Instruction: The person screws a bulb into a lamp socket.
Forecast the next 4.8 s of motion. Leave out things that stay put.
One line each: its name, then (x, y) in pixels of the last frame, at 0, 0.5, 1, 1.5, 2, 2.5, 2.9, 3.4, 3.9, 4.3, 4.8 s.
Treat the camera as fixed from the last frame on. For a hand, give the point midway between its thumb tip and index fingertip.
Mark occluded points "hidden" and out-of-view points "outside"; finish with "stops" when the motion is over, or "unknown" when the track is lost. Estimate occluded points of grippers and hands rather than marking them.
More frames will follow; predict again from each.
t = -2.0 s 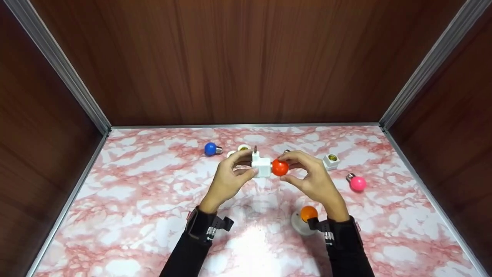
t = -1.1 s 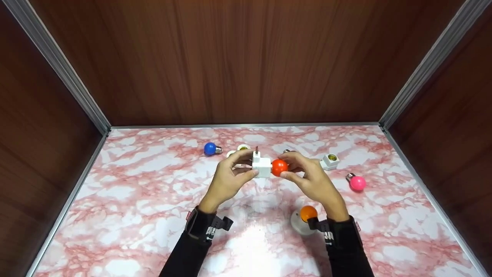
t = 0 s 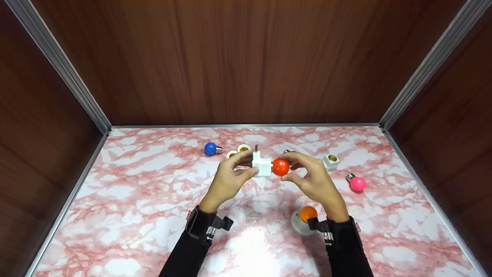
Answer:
red light bulb: (281, 167) (280, 166) (280, 164) (279, 164) (276, 169) (274, 173) (278, 189) (282, 201) (283, 206) (280, 203) (274, 196)
white plug-in lamp socket: (262, 166) (262, 167) (261, 165) (260, 166) (258, 171) (257, 174) (263, 188) (268, 202) stops
orange bulb in round white holder: (305, 219) (305, 219) (305, 219) (305, 219) (305, 219) (305, 219) (305, 219) (305, 219) (305, 219) (304, 220) (305, 203)
left hand: (260, 157) (260, 158) (259, 155) (266, 165) (263, 169) (262, 174) (268, 189) (272, 203) (275, 208) (273, 206) (272, 202)
right hand: (284, 166) (284, 165) (283, 162) (283, 163) (279, 166) (290, 162) (309, 177) (313, 180) (317, 206) (316, 205) (318, 194)

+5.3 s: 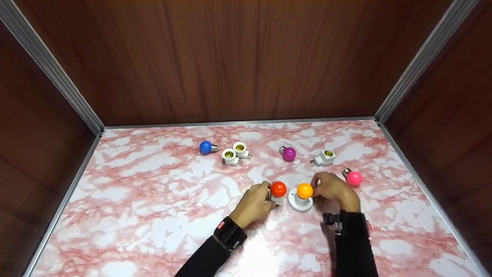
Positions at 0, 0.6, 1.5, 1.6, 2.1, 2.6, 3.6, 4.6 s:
blue light bulb: (207, 147) (207, 147) (207, 147) (207, 147) (207, 147) (208, 146) (209, 157) (212, 145)
white plug-in socket with red switch: (325, 158) (325, 158) (324, 157) (324, 157) (321, 159) (321, 161) (323, 167) (325, 147)
left hand: (278, 196) (279, 196) (244, 167) (239, 164) (226, 155) (219, 152) (214, 155) (218, 141)
right hand: (314, 190) (318, 172) (329, 154) (329, 152) (326, 155) (327, 158) (329, 163) (330, 144)

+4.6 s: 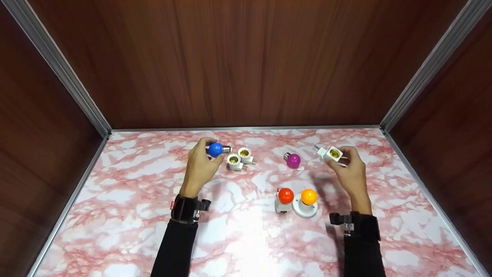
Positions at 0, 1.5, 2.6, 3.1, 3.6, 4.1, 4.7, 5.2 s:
blue light bulb: (218, 149) (254, 156) (256, 158) stops
white plug-in socket with red switch: (331, 155) (280, 157) (277, 158) stops
left hand: (224, 146) (261, 152) stops
right hand: (335, 152) (286, 155) stops

